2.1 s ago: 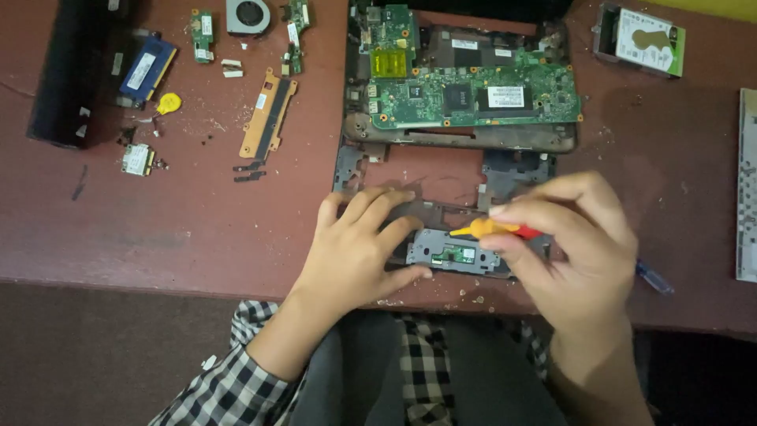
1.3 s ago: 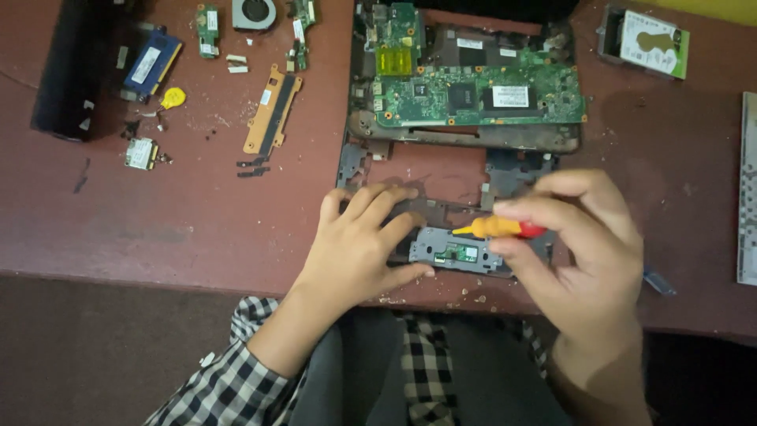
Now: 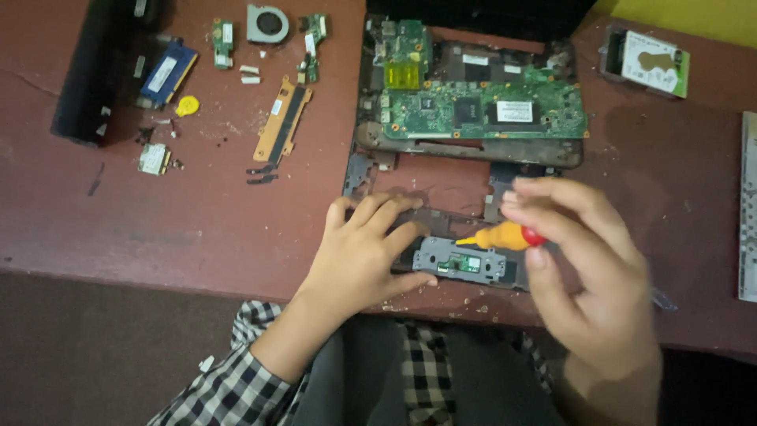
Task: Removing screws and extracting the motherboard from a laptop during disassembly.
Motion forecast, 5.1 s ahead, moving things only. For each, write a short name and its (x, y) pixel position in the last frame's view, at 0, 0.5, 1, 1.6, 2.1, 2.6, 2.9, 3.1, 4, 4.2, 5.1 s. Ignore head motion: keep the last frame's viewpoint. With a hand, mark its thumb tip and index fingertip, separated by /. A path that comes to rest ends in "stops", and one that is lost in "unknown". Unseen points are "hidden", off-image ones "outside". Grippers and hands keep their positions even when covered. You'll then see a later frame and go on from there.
yellow screwdriver with red cap: (500, 237) (497, 238) (492, 240) (490, 240) (487, 237) (525, 251) (623, 272) (654, 277) (641, 354) (639, 358) (630, 373)
tiny dark screw: hidden hidden hidden hidden hidden hidden hidden hidden hidden (474, 301) (479, 319)
left hand: (433, 279)/(420, 230) (428, 279)/(418, 232) (429, 279)/(419, 231) (428, 278)/(420, 228) (431, 276)/(420, 229) (430, 278)/(420, 230) (359, 219)/(353, 186) (206, 156)/(220, 140) (410, 252)/(409, 256) (470, 307)/(463, 300) (481, 315)/(475, 311)
right hand: (532, 239)/(507, 204) (512, 245)/(515, 221) (494, 244)/(506, 232) (479, 250)/(506, 228) (497, 245)/(499, 237) (565, 270)/(580, 254) (698, 319)/(717, 300) (742, 316)/(705, 286) (670, 336)/(744, 408) unknown

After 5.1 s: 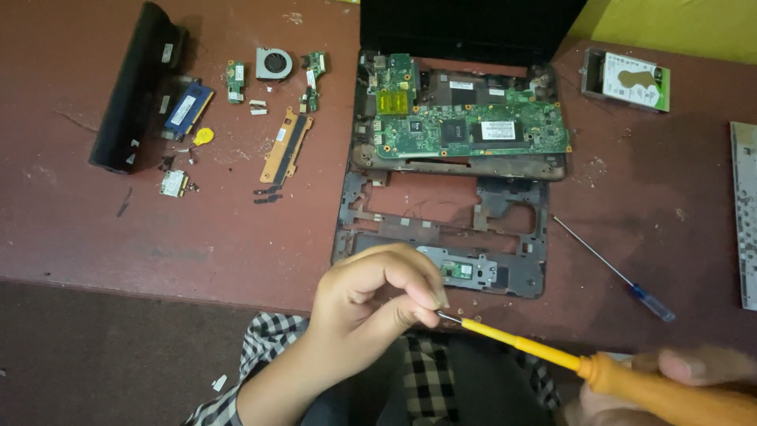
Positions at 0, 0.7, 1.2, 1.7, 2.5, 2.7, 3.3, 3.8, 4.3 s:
yellow screwdriver with red cap: (609, 375) (605, 374) (606, 374) (552, 333) (448, 253) (441, 252) (401, 259) (406, 268) (399, 264)
tiny dark screw: (436, 311) (438, 308) (437, 308) (429, 278) hidden hidden hidden hidden hidden
left hand: (439, 308)/(433, 305) (438, 305)/(433, 301) (439, 306)/(431, 300) (427, 281)/(428, 267) (404, 285)/(400, 252) stops
right hand: (664, 359)/(681, 394) (667, 358)/(693, 403) (666, 360)/(687, 409) unknown

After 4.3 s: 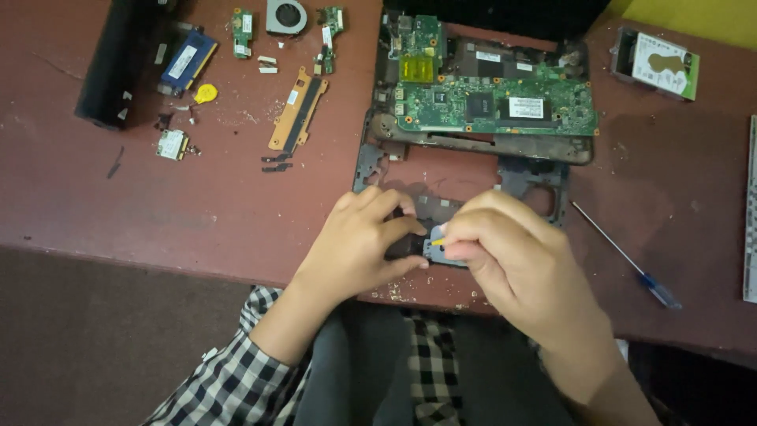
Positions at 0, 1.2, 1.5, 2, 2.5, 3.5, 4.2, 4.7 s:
yellow screwdriver with red cap: (440, 243) (456, 237) (466, 234) (457, 234) (446, 239) (457, 240) (455, 240) (483, 243)
right hand: (455, 242)/(446, 242) (485, 244)/(455, 220) (471, 256)/(456, 212) (481, 241)/(447, 215) (461, 254)/(451, 233) (456, 257)/(451, 228) (460, 260)/(448, 258) (508, 259)/(503, 264)

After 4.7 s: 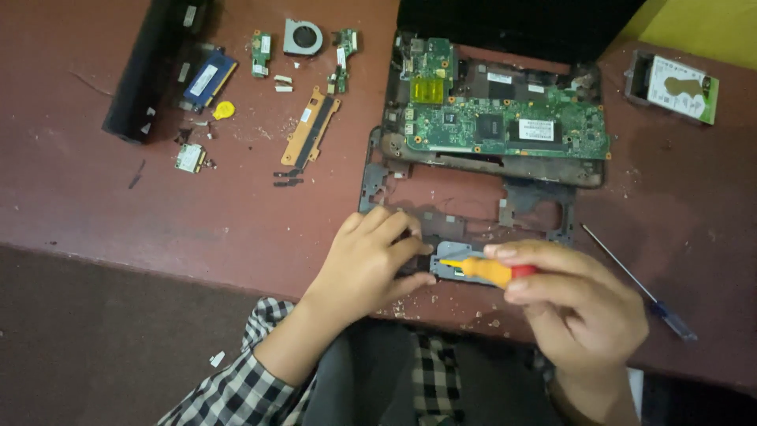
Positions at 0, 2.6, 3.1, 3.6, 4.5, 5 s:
yellow screwdriver with red cap: (486, 270) hidden hidden (611, 390) (615, 376) (624, 377)
tiny dark screw: hidden (458, 318) (466, 322) (464, 322) (476, 299) (472, 302)
left hand: (429, 283)/(423, 249) (459, 322)/(446, 312) (467, 331)/(457, 315) (465, 332)/(455, 316) (480, 317)/(471, 298) (462, 316)/(452, 299)

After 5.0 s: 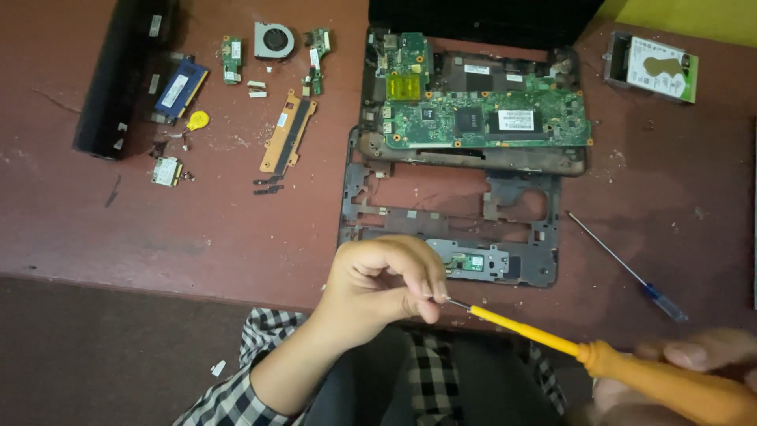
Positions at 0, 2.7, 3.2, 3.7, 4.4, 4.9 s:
yellow screwdriver with red cap: (609, 361) hidden hidden (646, 296) (583, 276) (547, 270)
tiny dark screw: (444, 298) (434, 337) (438, 313) hidden hidden hidden
left hand: (435, 314)/(424, 297) (428, 344)/(409, 331) (421, 320)/(427, 324) (457, 298)/(453, 253) (442, 279)/(437, 261) (442, 279)/(437, 260)

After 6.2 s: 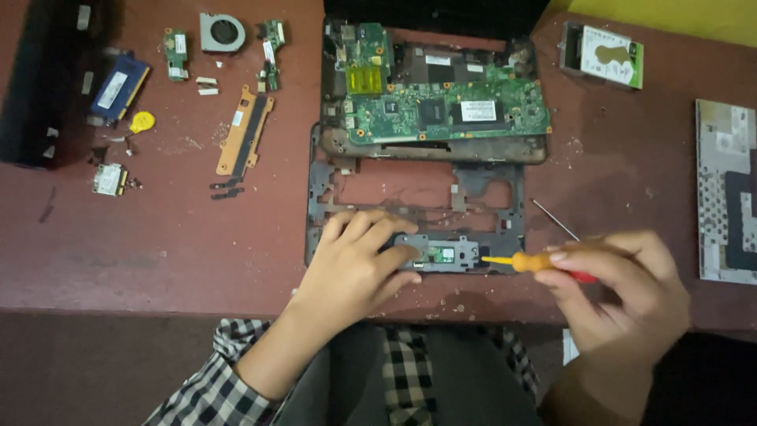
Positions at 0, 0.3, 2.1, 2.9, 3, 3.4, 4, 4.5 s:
left hand: (417, 278)/(412, 257) (443, 307)/(444, 289) unknown
right hand: (541, 262)/(557, 255) (567, 262)/(556, 241) (580, 263)/(575, 248) (562, 273)/(557, 254) (538, 272)/(550, 265) (552, 265)/(552, 256) (552, 267)/(554, 263) (555, 268)/(560, 247)

